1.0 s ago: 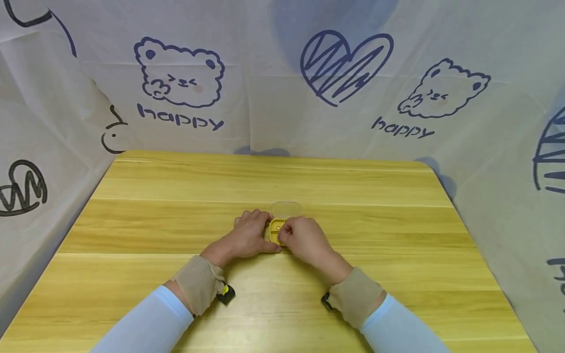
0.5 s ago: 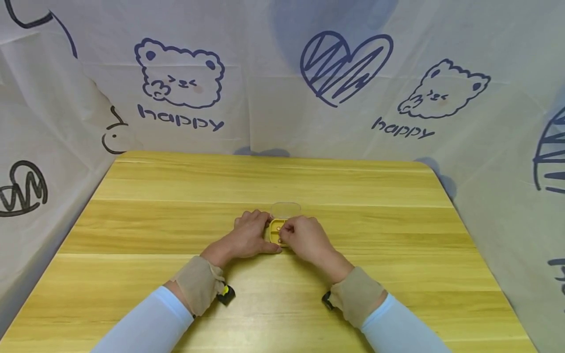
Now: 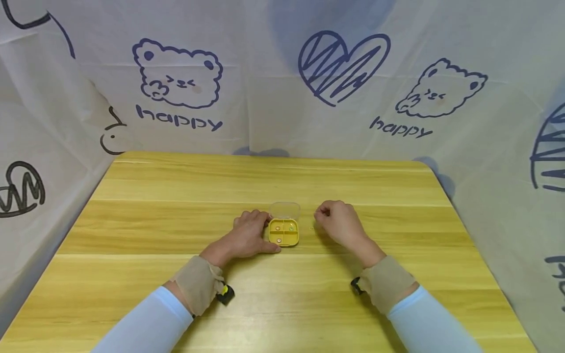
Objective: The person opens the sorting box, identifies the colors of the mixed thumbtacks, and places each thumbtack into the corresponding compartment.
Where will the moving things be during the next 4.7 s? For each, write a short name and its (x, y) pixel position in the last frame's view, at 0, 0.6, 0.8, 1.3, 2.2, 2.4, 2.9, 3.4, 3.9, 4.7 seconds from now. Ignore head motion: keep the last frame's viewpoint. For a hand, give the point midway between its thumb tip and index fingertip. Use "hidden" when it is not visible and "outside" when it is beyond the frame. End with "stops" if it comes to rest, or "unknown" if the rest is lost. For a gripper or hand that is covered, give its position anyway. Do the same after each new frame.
right hand: (312, 214) (309, 225) (310, 226) (313, 219) (326, 202) (327, 201) (325, 205) (324, 207) (322, 207) (294, 230)

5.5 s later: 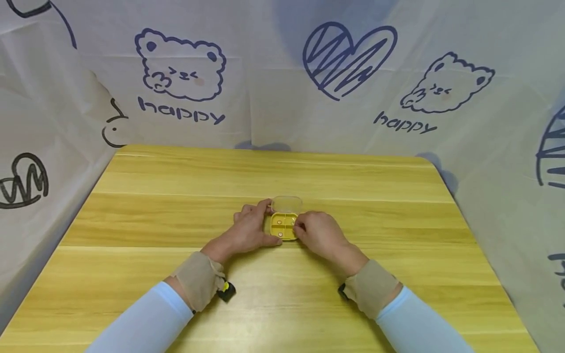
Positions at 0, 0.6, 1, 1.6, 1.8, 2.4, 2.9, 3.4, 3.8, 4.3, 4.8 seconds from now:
clear hinged lid of the yellow sorting box: (287, 204) (287, 204) (287, 203) (286, 208) (286, 215) (286, 223) stops
right hand: (293, 225) (305, 195) (299, 196) (296, 205) (296, 210) (291, 226) stops

